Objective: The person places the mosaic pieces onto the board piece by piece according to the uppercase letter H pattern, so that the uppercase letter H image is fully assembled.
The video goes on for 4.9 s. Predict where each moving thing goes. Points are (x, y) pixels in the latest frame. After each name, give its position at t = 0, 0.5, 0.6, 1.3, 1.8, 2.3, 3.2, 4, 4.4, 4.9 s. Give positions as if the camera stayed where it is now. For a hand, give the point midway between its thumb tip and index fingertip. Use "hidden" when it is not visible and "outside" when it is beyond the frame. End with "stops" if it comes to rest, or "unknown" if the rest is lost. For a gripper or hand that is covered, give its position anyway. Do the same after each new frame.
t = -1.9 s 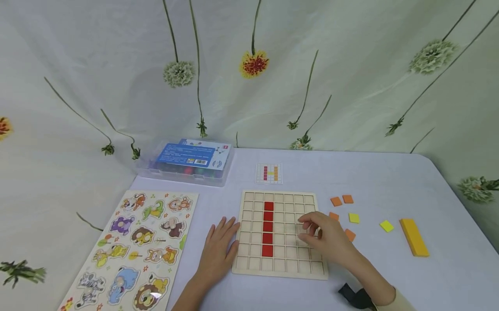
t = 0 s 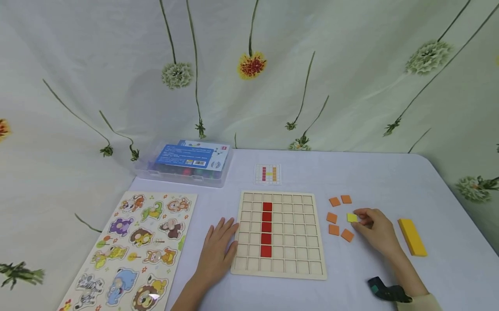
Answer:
yellow square tile: (352, 218) (352, 217) (352, 216) (342, 210) (308, 213) (286, 222) (278, 227) stops
right hand: (344, 219) (344, 218) (344, 218) (334, 211) (300, 215) (276, 224) (268, 229) (270, 227) (290, 221) (329, 215)

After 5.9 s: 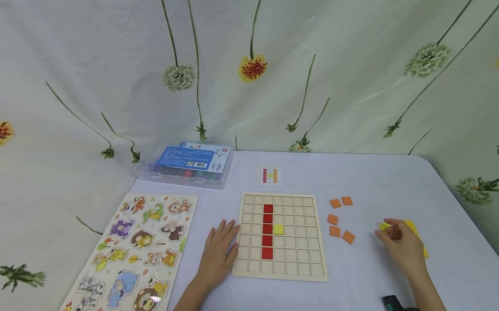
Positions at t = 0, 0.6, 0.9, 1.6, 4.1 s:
yellow square tile: (385, 227) (386, 227) (386, 228) (382, 228) (289, 229)
right hand: (370, 226) (376, 228) (376, 228) (374, 229) (279, 231)

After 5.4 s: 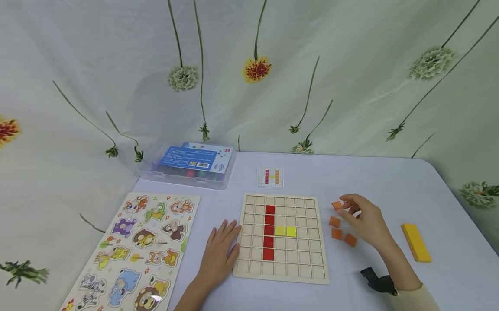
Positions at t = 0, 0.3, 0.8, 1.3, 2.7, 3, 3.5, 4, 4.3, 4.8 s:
orange square tile: (349, 203) (349, 203) (349, 203) (349, 203) (349, 204) (352, 203) (341, 199) (312, 204) (304, 208) (300, 211)
right hand: (329, 205) (339, 200) (344, 201) (344, 205) (342, 206) (345, 205) (334, 200) (304, 204) (296, 208) (292, 212)

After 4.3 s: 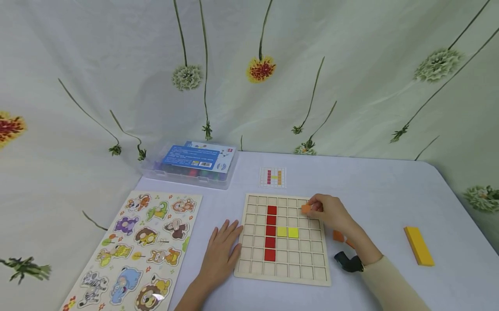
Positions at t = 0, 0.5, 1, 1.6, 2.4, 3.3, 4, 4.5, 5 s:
right hand: (298, 209) (295, 212) (298, 209) (327, 201) (340, 204) (333, 207) (333, 209) (335, 206) (323, 209)

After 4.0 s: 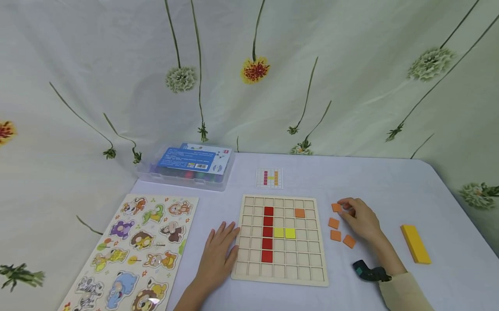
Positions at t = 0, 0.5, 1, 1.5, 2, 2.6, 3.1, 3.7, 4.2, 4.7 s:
orange square tile: (337, 207) (340, 206) (327, 208) (306, 218) (302, 221) stops
right hand: (330, 209) (331, 206) (319, 209) (297, 219) (293, 223) (293, 223) (306, 212) (329, 212) (326, 219) (325, 221)

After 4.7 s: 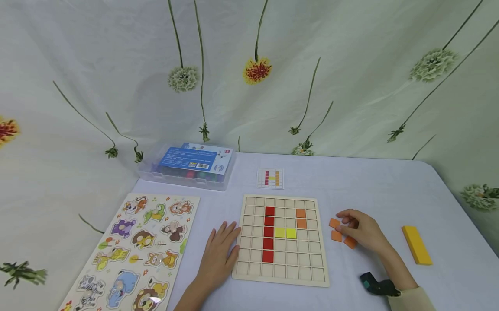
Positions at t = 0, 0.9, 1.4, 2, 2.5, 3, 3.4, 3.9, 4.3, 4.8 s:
orange square tile: (334, 223) (334, 221) (338, 217) (336, 215) (320, 222) (306, 230) (303, 234) stops
right hand: (327, 222) (328, 223) (331, 219) (330, 217) (313, 222) (297, 232) (296, 235) (296, 234) (306, 222) (329, 221)

